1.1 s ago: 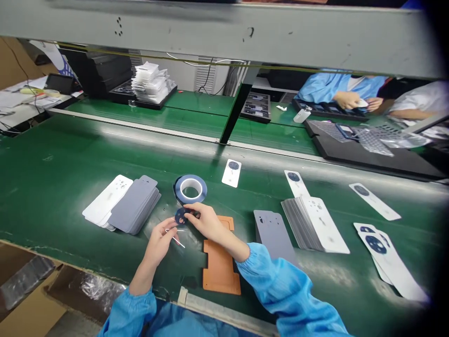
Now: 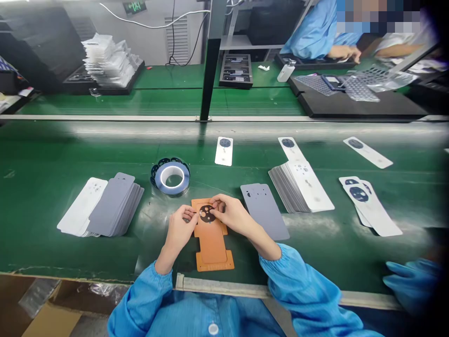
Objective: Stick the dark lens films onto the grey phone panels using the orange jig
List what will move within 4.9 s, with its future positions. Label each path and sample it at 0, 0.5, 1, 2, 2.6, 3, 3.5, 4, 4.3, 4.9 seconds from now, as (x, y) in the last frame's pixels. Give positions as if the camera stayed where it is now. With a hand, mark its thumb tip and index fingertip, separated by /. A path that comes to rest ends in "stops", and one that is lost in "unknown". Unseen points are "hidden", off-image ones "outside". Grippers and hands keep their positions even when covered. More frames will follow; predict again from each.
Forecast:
phone back panel, white face and grey reverse: (265, 211) (265, 211) (265, 211) (225, 227) (211, 234) (211, 234) (210, 234) (194, 230) (219, 166) (216, 150)
round dark lens film: (207, 213) (208, 213) (208, 214) (205, 216) hidden hidden hidden (190, 212) (218, 152) (213, 143)
left hand: (198, 214)/(195, 214) (199, 214)/(196, 214) (199, 215)/(195, 214) (206, 234)/(195, 202) (208, 233)/(194, 200) (205, 234)/(209, 211) (197, 223)/(195, 211) (186, 217)/(177, 202) (160, 212)/(142, 200) (168, 210)/(169, 206)
right hand: (215, 211)/(210, 206) (214, 211)/(216, 208) (215, 212)/(219, 213) (228, 204)/(229, 198) (209, 210)/(210, 205) (215, 220)/(208, 213) (216, 237)/(212, 223) (207, 231)/(204, 215) (227, 169)/(227, 162) (219, 159)/(218, 157)

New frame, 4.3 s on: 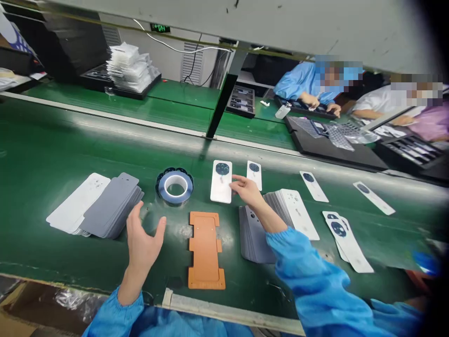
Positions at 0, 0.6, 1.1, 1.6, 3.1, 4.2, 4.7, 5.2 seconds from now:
phone back panel, white face and grey reverse: (222, 182) (221, 167) (273, 182) stops
round dark lens film: (222, 168) (218, 159) (270, 177) stops
round dark lens film: hidden hidden (163, 211) (164, 214) (204, 227) stops
left hand: (162, 218)/(145, 203) (168, 217)/(167, 214) (163, 226)/(164, 214) (162, 230)/(162, 216) (196, 226)/(192, 228) (196, 228)/(192, 229) (198, 233)/(201, 220) (194, 251)/(196, 224)
right hand: (228, 186)/(228, 179) (221, 176)/(221, 173) (171, 212)/(164, 206) (166, 218)/(162, 209) (211, 227)/(211, 225) (213, 225)/(217, 228) (254, 216)/(255, 201) (268, 212)/(268, 206)

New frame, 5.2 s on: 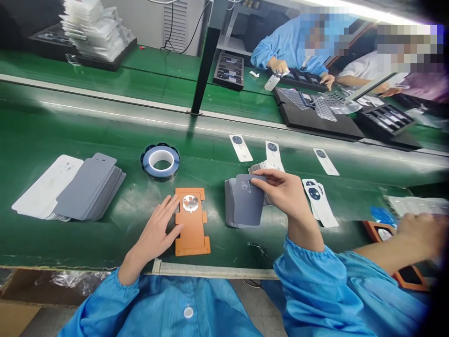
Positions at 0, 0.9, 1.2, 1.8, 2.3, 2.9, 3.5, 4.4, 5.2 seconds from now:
phone back panel, white face and grey reverse: (249, 199) (192, 219) (192, 219) (191, 218) (178, 205) (199, 142) (233, 145) stops
round dark lens film: (190, 202) hidden hidden hidden (177, 186) (200, 133) (233, 138) stops
round dark lens film: hidden hidden hidden hidden hidden hidden (148, 193) (185, 204) (190, 201)
left hand: (180, 223)/(181, 198) (185, 225)/(181, 198) (184, 226)/(190, 206) (180, 216)/(173, 196) (166, 204)/(155, 189) (148, 201)/(149, 193) (147, 209)/(146, 194) (118, 207)/(109, 196) (182, 200)/(179, 201)
right hand: (249, 180)/(251, 174) (196, 201)/(194, 192) (198, 208)/(189, 198) (193, 233)/(190, 215) (194, 211)/(192, 195) (209, 143)/(210, 142) (157, 187)/(151, 183) (190, 196)/(190, 204) (196, 201)/(196, 197)

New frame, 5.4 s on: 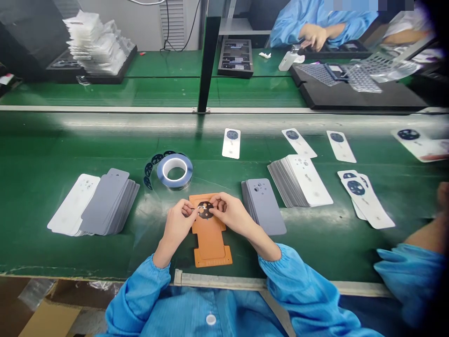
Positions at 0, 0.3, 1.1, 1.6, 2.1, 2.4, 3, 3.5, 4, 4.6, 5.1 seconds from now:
phone back panel, white face and grey reverse: hidden hidden hidden hidden (224, 255) (198, 252) (201, 236) (202, 248) (181, 251) (211, 147) (205, 139)
round dark lens film: (205, 210) (206, 209) (206, 210) (205, 211) (205, 211) hidden hidden hidden (192, 216) (212, 136) (205, 126)
left hand: (197, 210)/(193, 211) (197, 209)/(193, 210) (196, 212)/(193, 211) (193, 211)/(192, 213) (195, 223)/(194, 202) (202, 228)/(191, 198) (203, 229)/(206, 208) (196, 226)/(195, 208) (188, 221)/(192, 222) (155, 206)/(142, 194) (154, 206)/(149, 197)
right hand: (212, 209)/(212, 205) (211, 210)/(215, 206) (222, 207)/(220, 206) (257, 191)/(258, 174) (244, 193)/(244, 184) (207, 207)/(206, 200) (215, 215)/(205, 205) (216, 230)/(213, 213) (210, 237)/(208, 220) (224, 149)/(225, 146) (220, 139)/(220, 139)

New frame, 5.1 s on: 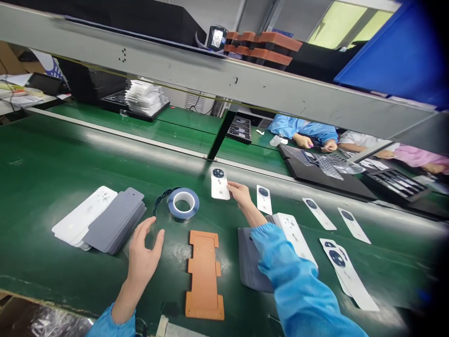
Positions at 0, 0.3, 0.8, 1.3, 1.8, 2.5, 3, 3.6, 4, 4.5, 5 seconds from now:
phone back panel, white face and grey reverse: (220, 183) (197, 223) (217, 187) (226, 188) (243, 199) stops
phone back panel, white face and grey reverse: hidden hidden (181, 220) (172, 253) (173, 237) stops
round dark lens film: (218, 173) (193, 204) (213, 175) (224, 180) (240, 191) stops
round dark lens film: hidden hidden hidden hidden hidden (159, 226) (162, 233) (204, 247) stops
left hand: (163, 230)/(158, 220) (204, 235)/(208, 231) (187, 234)/(186, 232) (173, 266)/(168, 253) (158, 256)/(156, 248) (155, 253)/(162, 229) (150, 241)/(152, 229) (188, 250)/(188, 248) (195, 244)/(191, 245) stops
right hand: (225, 185)/(225, 184) (216, 217)/(212, 208) (222, 195)/(224, 196) (226, 195)/(232, 194) (237, 224)/(235, 221) (164, 230)/(163, 219) (167, 233)/(167, 234) (209, 249)/(211, 245) (209, 248)/(212, 245) (209, 248)/(214, 247) (211, 246)/(216, 247)

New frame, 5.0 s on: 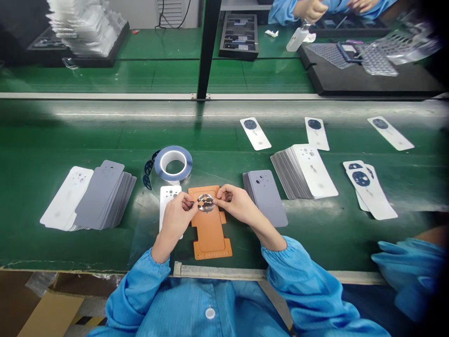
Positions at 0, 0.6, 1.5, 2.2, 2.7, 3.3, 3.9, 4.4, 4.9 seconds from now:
phone back panel, white face and grey reverse: (168, 202) (168, 202) (163, 219) (211, 205) (199, 253) (209, 224) (209, 221) (200, 236) (202, 191)
round dark lens film: (206, 202) (205, 202) (203, 205) (204, 206) (204, 206) hidden hidden hidden (199, 173)
left hand: (196, 204)/(192, 204) (193, 205)/(191, 203) (158, 220)/(158, 204) (195, 247)/(194, 227) (198, 227)/(195, 219) (202, 229)/(194, 197) (200, 234)/(208, 206) (185, 215)/(183, 202) (166, 210)/(163, 199)
right hand: (212, 200)/(218, 200) (214, 199)/(218, 199) (202, 208)/(201, 206) (230, 188)/(227, 180) (219, 261)/(202, 230) (216, 225)/(212, 191) (215, 223)/(206, 198) (210, 245)/(202, 221) (212, 191)/(210, 176)

